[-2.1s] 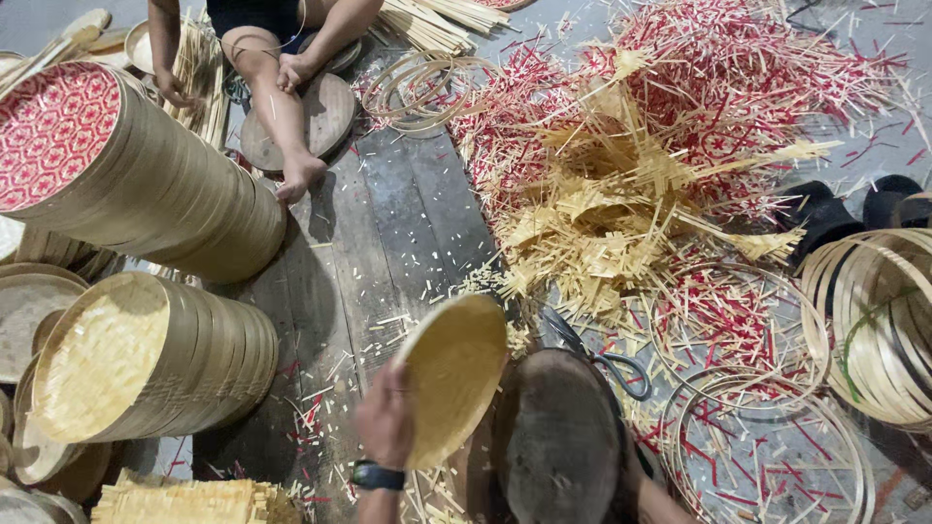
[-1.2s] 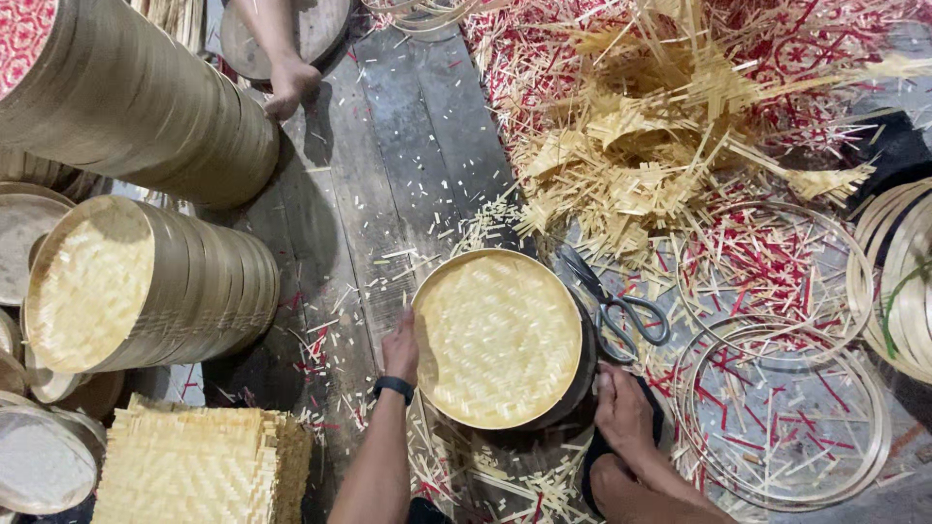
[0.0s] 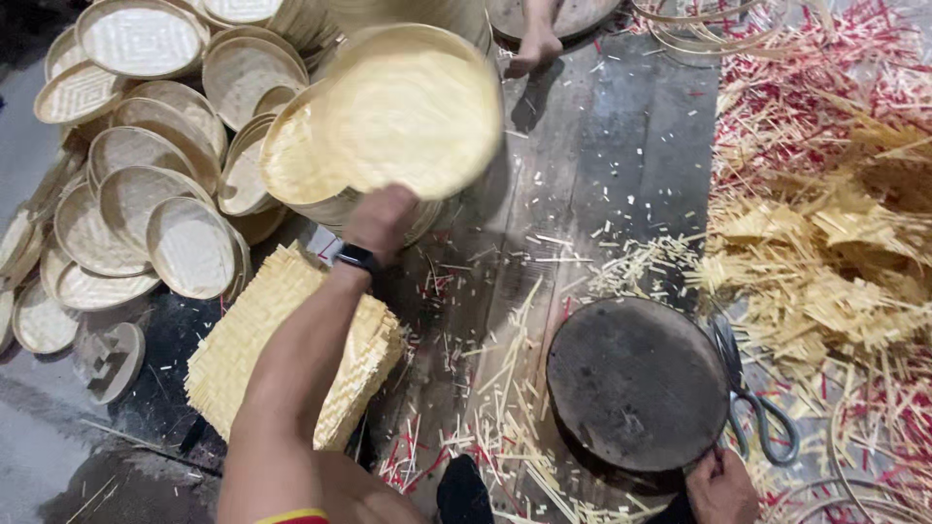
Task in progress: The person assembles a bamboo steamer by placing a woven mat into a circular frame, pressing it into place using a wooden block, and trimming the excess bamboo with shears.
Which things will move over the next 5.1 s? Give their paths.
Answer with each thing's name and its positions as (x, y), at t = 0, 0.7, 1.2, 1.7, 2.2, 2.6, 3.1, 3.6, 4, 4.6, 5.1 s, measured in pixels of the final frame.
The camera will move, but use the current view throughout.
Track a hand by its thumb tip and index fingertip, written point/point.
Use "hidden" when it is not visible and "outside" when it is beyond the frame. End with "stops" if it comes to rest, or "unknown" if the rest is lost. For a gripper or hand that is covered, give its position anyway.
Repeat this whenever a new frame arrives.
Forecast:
round woven bamboo tray: (411, 112) (312, 139) (314, 137) (312, 142) (325, 137) stops
round dark wooden block: (638, 384) (622, 368) (618, 373) (618, 375) (618, 376) (641, 382) (641, 382) (641, 382) (641, 382) hidden hidden
square woven bamboo mat: (291, 349) (291, 349) (291, 349) (291, 349) (291, 349) (291, 349) (286, 355) (281, 321) (624, 342) (608, 366) (606, 353)
left hand: (406, 210)/(412, 206) (335, 205)/(343, 179) (328, 202)/(339, 191) (328, 203)/(340, 187) (358, 402)/(305, 352) (349, 414)/(298, 363) (337, 388)/(331, 370) (299, 351)/(299, 331) (517, 408)/(537, 389) (520, 351)/(506, 341) (527, 355)/(517, 346)
right hand: (708, 452)/(713, 447) (717, 428)/(710, 425) (708, 433)/(705, 430) (711, 424)/(710, 425) (676, 421)/(672, 442) (663, 423)/(644, 433) (667, 424)/(647, 430) (680, 431)/(657, 430) (706, 429)/(673, 426) (681, 421)/(687, 420) (589, 401)/(602, 357)

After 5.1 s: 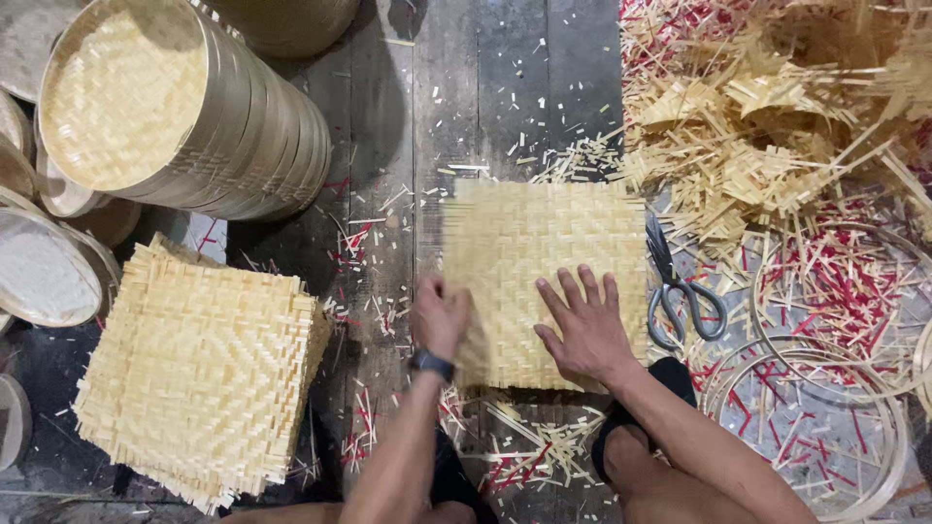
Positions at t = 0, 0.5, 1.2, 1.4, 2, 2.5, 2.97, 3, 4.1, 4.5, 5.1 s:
thin bamboo hoop: (848, 309) (848, 309) (848, 309) (848, 309) (848, 309) (848, 309) (861, 313) (866, 314) (677, 330) (643, 371) (587, 298)
left hand: (466, 294)/(453, 287) (479, 300)/(472, 295) (468, 287)/(433, 267) (526, 321)/(524, 271) (538, 357)/(537, 283) (536, 358)/(531, 281) (537, 358)/(531, 278) (537, 357)/(530, 277) (453, 172)/(490, 199) (438, 176)/(430, 225) (412, 226)/(438, 253)
right hand: (538, 327)/(542, 278) (540, 329)/(545, 282) (542, 329)/(546, 280) (547, 323)/(548, 278) (538, 243)/(546, 207) (632, 249)/(657, 227) (763, 343)/(780, 334) (769, 340)/(780, 333) outside/(841, 170) (854, 177)/(784, 159) (836, 186)/(763, 224)

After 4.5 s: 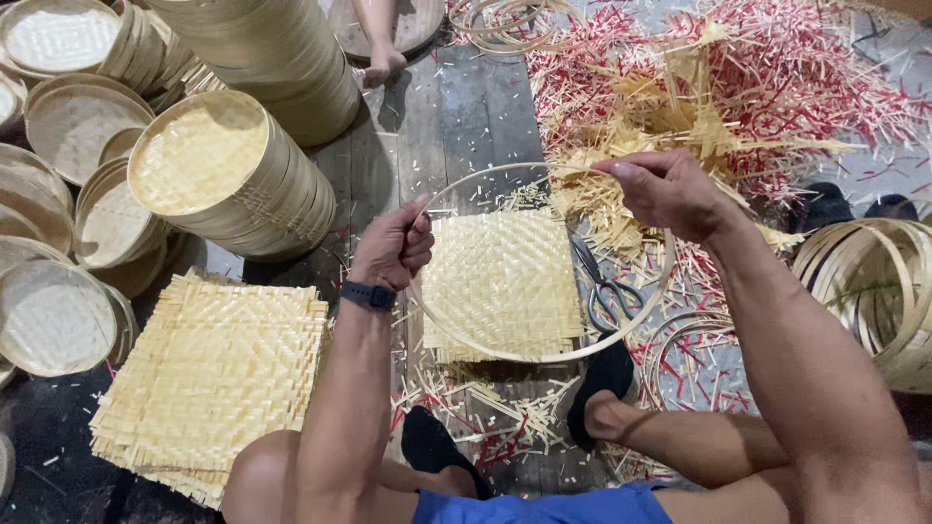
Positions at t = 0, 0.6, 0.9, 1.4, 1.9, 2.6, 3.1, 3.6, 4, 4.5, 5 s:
thin bamboo hoop: (542, 262) (511, 244) (518, 288) (501, 250) (493, 253) (487, 288) (486, 290) (490, 294) (489, 295) (497, 278) (494, 276)
left hand: (420, 196)/(416, 225) (399, 243)/(417, 258) (417, 250)/(423, 268) (395, 235)/(410, 248) (399, 277)/(410, 275) (425, 321)/(416, 315) (424, 321)/(419, 316) (428, 324)/(423, 323) (426, 323)/(420, 322) (486, 247)/(486, 245) (486, 246)/(486, 252)
right hand: (616, 166)/(593, 168) (628, 187)/(604, 214) (598, 211)/(617, 247) (611, 213)/(590, 236) (575, 255)/(581, 242) (555, 298)/(561, 291) (556, 297)/(562, 293) (558, 302)/(564, 297) (558, 304)/(564, 301) (475, 379)/(466, 337) (513, 309)/(529, 290)

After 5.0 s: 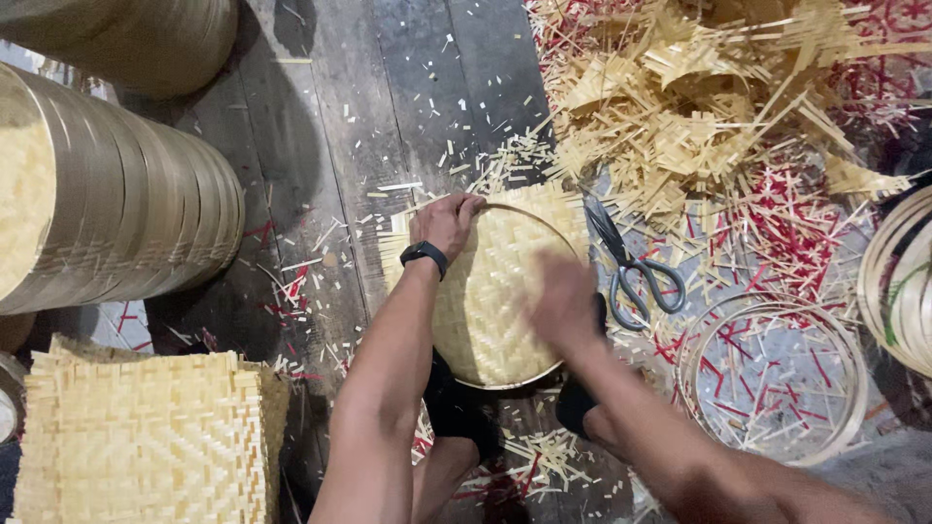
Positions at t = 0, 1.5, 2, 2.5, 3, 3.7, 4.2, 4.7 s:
round dark wooden block: hidden hidden hidden hidden hidden (489, 266) (516, 303) (518, 294)
square woven bamboo mat: (492, 288) (502, 296) (495, 303) (481, 310) (481, 310) (495, 239) (527, 303) (533, 294)
thin bamboo hoop: (498, 294) (511, 293) (501, 300) (481, 313) (481, 313) (496, 244) (528, 311) (535, 300)
left hand: (478, 199)/(477, 201) (416, 217)/(407, 206) (403, 246)/(410, 263) (367, 264)/(370, 270) (373, 290)/(370, 288) (356, 273)/(377, 271) (428, 293)/(402, 285) (507, 319)/(447, 287)
right hand: (523, 293)/(543, 262) (426, 208)/(449, 213) (412, 229)/(460, 235) (626, 193)/(642, 185) (693, 320)/(700, 309) (609, 234)/(594, 234) (594, 274)/(600, 249) (532, 296)/(516, 250)

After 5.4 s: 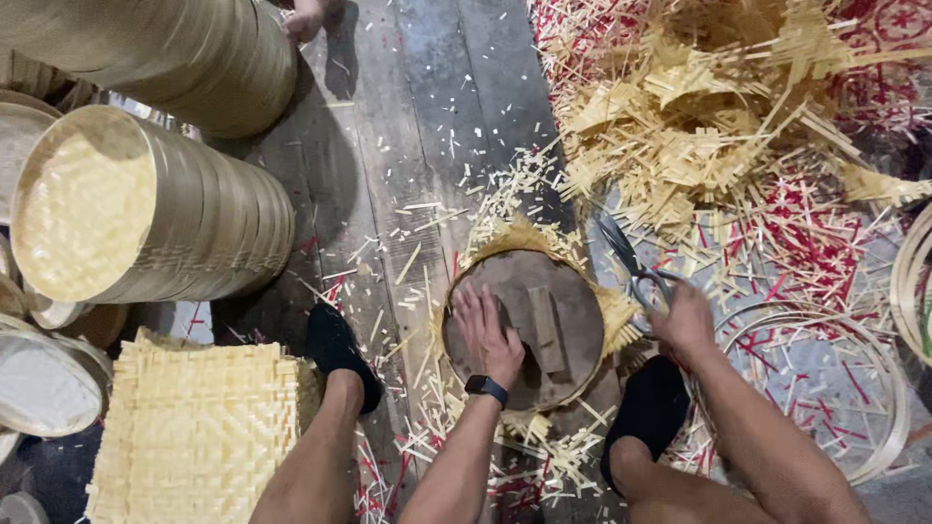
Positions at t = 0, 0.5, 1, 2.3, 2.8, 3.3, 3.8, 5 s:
square woven bamboo mat: (524, 320) (521, 319) (517, 326) (523, 329) (522, 334) (522, 331) (519, 331) (506, 328)
large metal shears: (641, 274) (660, 279) (642, 297) (597, 288) (591, 281) (597, 271) (594, 277) (610, 296)
left hand: (518, 331)/(488, 287) (559, 329)/(521, 288) (551, 339)/(521, 289) (534, 368)/(550, 311) (526, 371)/(555, 329) (528, 370)/(557, 348) (556, 302)/(476, 305) (537, 360)/(512, 302)
right hand: (649, 307)/(672, 288) (631, 313)/(644, 313) (619, 320)/(640, 339) (611, 303)/(637, 288) (620, 309)/(636, 281) (635, 288)/(633, 274) (600, 292)/(627, 272) (620, 309)/(640, 306)

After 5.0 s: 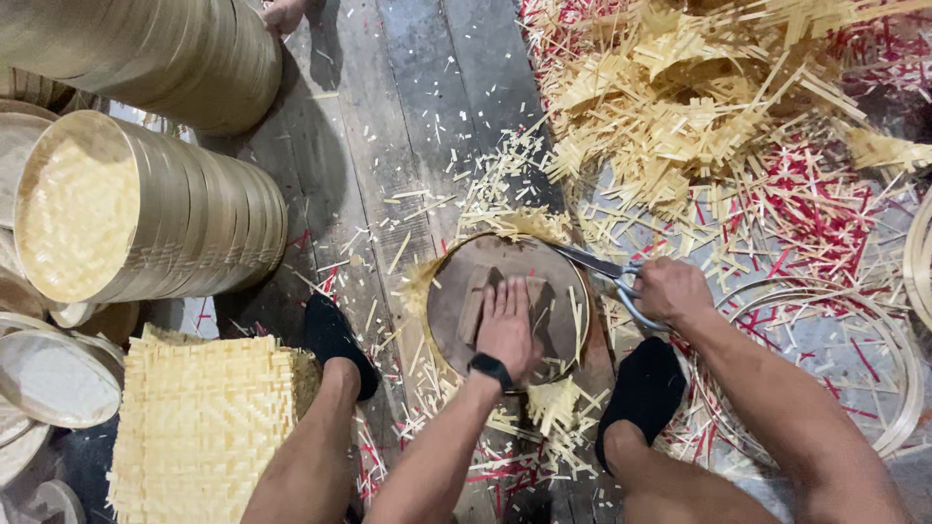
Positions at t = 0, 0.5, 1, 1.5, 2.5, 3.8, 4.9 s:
round dark wooden block: (507, 310) (522, 317) (517, 318) (517, 318) (521, 320) (522, 321) (520, 328)
square woven bamboo mat: (507, 310) (515, 313) (517, 315) (517, 315) (521, 316) (522, 321) (520, 328)
thin bamboo hoop: (507, 310) (514, 313) (516, 318) (517, 318) (521, 319) (522, 321) (520, 328)
large metal shears: (615, 274) (598, 264) (625, 289) (611, 267) (597, 260) (613, 270) (617, 276)
left hand: (541, 341)/(513, 283) (543, 234)/(528, 209) (543, 349)/(537, 299) (530, 360)/(541, 310) (515, 362)/(548, 338) (571, 319)/(495, 291) (557, 372)/(518, 295)
right hand: (626, 286)/(648, 283) (611, 274)/(632, 269) (630, 302)/(654, 287) (615, 284)/(647, 271) (622, 280)/(637, 257) (627, 284)/(651, 273) (638, 288)/(651, 281)

